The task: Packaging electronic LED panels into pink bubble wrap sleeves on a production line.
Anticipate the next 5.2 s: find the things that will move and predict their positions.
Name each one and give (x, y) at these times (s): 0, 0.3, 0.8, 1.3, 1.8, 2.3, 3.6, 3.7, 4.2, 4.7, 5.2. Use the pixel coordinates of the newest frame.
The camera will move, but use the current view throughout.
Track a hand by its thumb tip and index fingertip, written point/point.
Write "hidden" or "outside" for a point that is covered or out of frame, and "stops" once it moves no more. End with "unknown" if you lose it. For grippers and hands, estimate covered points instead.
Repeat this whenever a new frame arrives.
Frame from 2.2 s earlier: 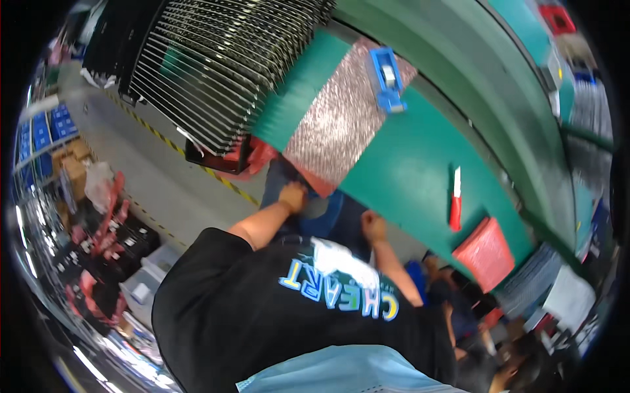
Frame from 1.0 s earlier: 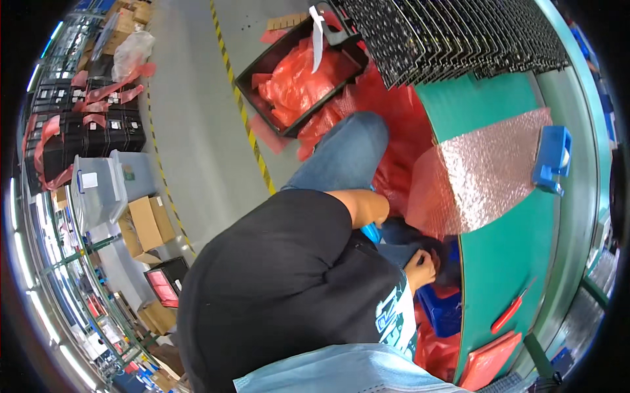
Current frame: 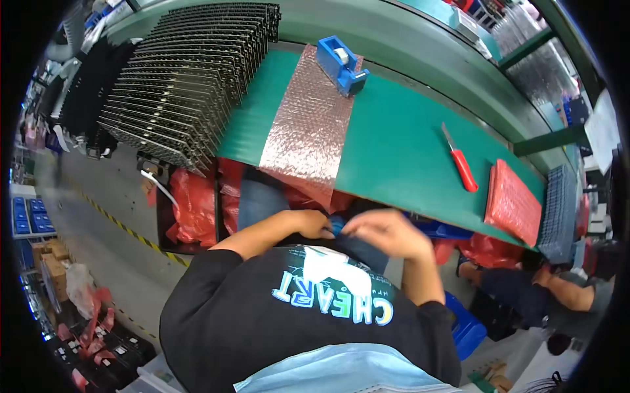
blue tape dispenser: (341, 65) (343, 61) (481, 118) (488, 140) stops
long pink bubble wrap sheet: (309, 128) (313, 121) (339, 120) (352, 121) (361, 120) (349, 114) (353, 129) (352, 130) (350, 137) (359, 145) (360, 141)
left hand: (334, 232)/(335, 232) (311, 151)/(314, 133) (336, 163)/(340, 138) (358, 176)/(360, 148) (366, 176)/(367, 149) (374, 181)/(379, 153) (364, 180)/(365, 153) (362, 181)/(364, 154) (305, 183)/(301, 184) (332, 199)/(328, 201) (301, 201)/(295, 201)
right hand: (361, 235)/(351, 230) (332, 81)/(352, 68) (474, 129)/(485, 131) (454, 169)/(473, 164) (441, 142)/(448, 135) (200, 137)/(196, 133) (363, 112)/(378, 91) (363, 111)/(377, 92) (366, 103)/(376, 85) unknown

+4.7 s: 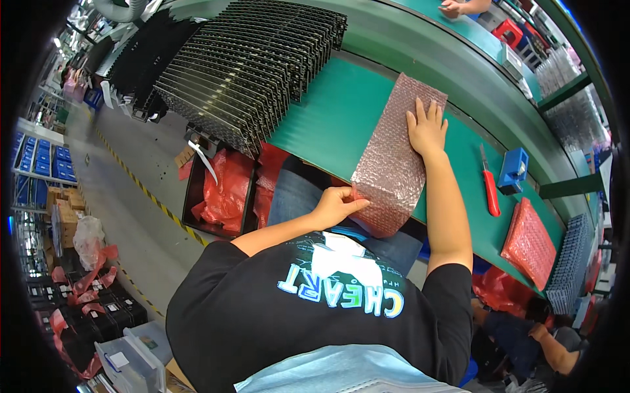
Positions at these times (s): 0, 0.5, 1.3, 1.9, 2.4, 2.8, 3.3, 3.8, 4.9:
long pink bubble wrap sheet: (396, 157) (397, 154) (400, 149) (401, 149) (411, 157) (414, 167) (424, 153) (405, 151) (404, 143)
black LED circuit panel: hidden hidden hidden (393, 116) (393, 116) (393, 116) (393, 116) (425, 80) (409, 146)
left hand: (364, 204)/(359, 205) (335, 200)/(329, 200) (383, 190)/(390, 173) (385, 190)/(390, 173) (383, 190)/(390, 174) (357, 201)/(364, 188) (347, 200)/(355, 186) (353, 198)/(362, 181) (362, 199)/(361, 183)

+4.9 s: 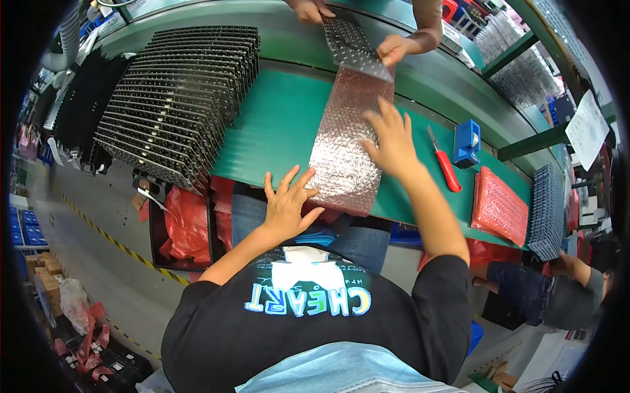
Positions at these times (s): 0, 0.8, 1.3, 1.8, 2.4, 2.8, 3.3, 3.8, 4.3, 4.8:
long pink bubble wrap sheet: (349, 142) (379, 149) (380, 152) (380, 151) (350, 216) (349, 218) (352, 209) (355, 187) (352, 174) (357, 182)
black LED circuit panel: (354, 44) (354, 44) (354, 44) (354, 44) (354, 44) (353, 148) (363, 135) (365, 104) (370, 87) (387, 77)
left hand: (319, 208)/(314, 193) (307, 214)/(303, 203) (313, 215)/(316, 211) (314, 215)/(315, 211) (315, 211)/(316, 208) (321, 215)/(325, 212) (318, 214)/(320, 215) (320, 219)/(321, 218) (315, 219)/(315, 219) (313, 217)/(313, 216)
right hand: (363, 140)/(369, 116) (371, 180)/(374, 159) (377, 177)/(378, 161) unknown

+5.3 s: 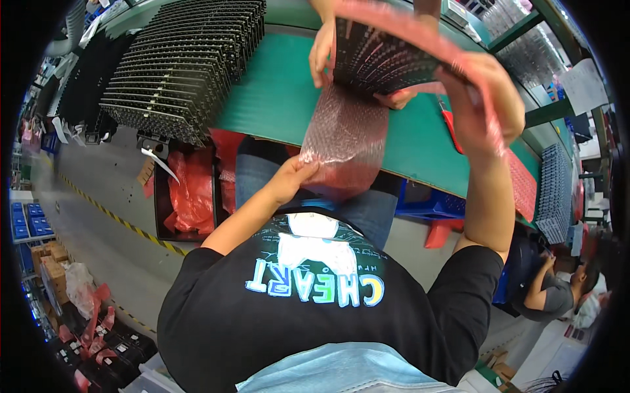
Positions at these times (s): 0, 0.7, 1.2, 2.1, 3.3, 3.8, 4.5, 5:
long pink bubble wrap sheet: (346, 133) (339, 126) (339, 126) (335, 123) (340, 111) (350, 89) (350, 91) (337, 101)
black LED circuit panel: hidden hidden hidden hidden hidden (139, 126) (108, 139) (369, 175)
left hand: (320, 172)/(326, 162) (304, 179)/(305, 167) (306, 180)/(309, 189) (304, 183)/(306, 181) (321, 175)/(320, 180) (328, 168)/(322, 177) (324, 171)/(327, 174) (300, 174)/(306, 169)
right hand: (437, 77)/(448, 59) (349, 166)/(352, 170) (350, 182)/(346, 172) (337, 184)/(336, 172) (336, 185)/(331, 171) (178, 111)/(179, 106) (180, 117)/(185, 113) (477, 137)/(472, 133)

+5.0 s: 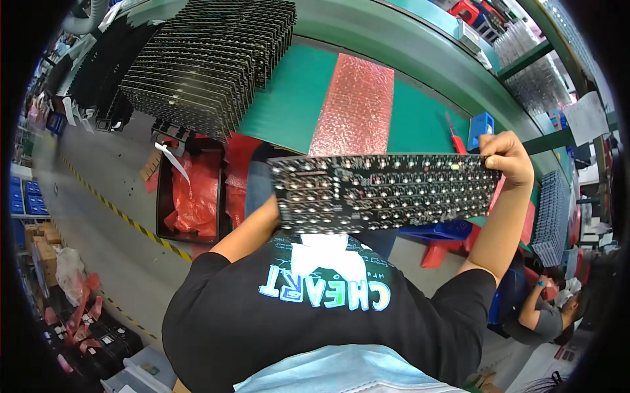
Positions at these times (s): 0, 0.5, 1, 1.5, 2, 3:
long pink bubble wrap sheet: (354, 118) (379, 141) stops
black LED circuit panel: (384, 192) (384, 176) (347, 128) (351, 128) (349, 132) (348, 134)
left hand: (315, 185)/(320, 181) (311, 169)/(325, 157) (318, 169)/(322, 151) (329, 196)/(319, 148) (321, 200)/(317, 152) (304, 189)/(296, 165)
right hand: (485, 164)/(481, 160) (447, 126)/(446, 126) (400, 71)/(390, 78) (376, 80)/(381, 78) (376, 79)/(383, 81) (372, 63)/(377, 60)

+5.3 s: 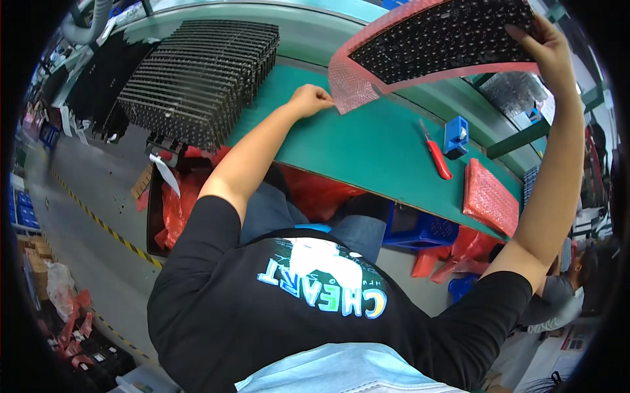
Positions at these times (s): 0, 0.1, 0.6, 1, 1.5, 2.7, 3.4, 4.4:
long pink bubble wrap sheet: (394, 59) (407, 52) (468, 61) (441, 100) (376, 135) (340, 130) (347, 128) (391, 129)
black LED circuit panel: (448, 41) (466, 47) (505, 80) (493, 127) (383, 164) (341, 163) (352, 172) (398, 172)
left hand: (330, 107)/(324, 93) (327, 101)/(326, 92) (384, 81)/(403, 104) (365, 54)/(374, 51) (359, 104)/(367, 102) (326, 154)/(335, 140) (337, 202)/(338, 188) (229, 247)/(226, 249)
right hand: (512, 30)/(511, 17) (525, 53)/(527, 39) (574, 116)/(580, 102) (539, 188)/(545, 183) (404, 200)/(400, 190) (379, 219)/(371, 216) (358, 143)/(354, 132) (393, 138)/(391, 130)

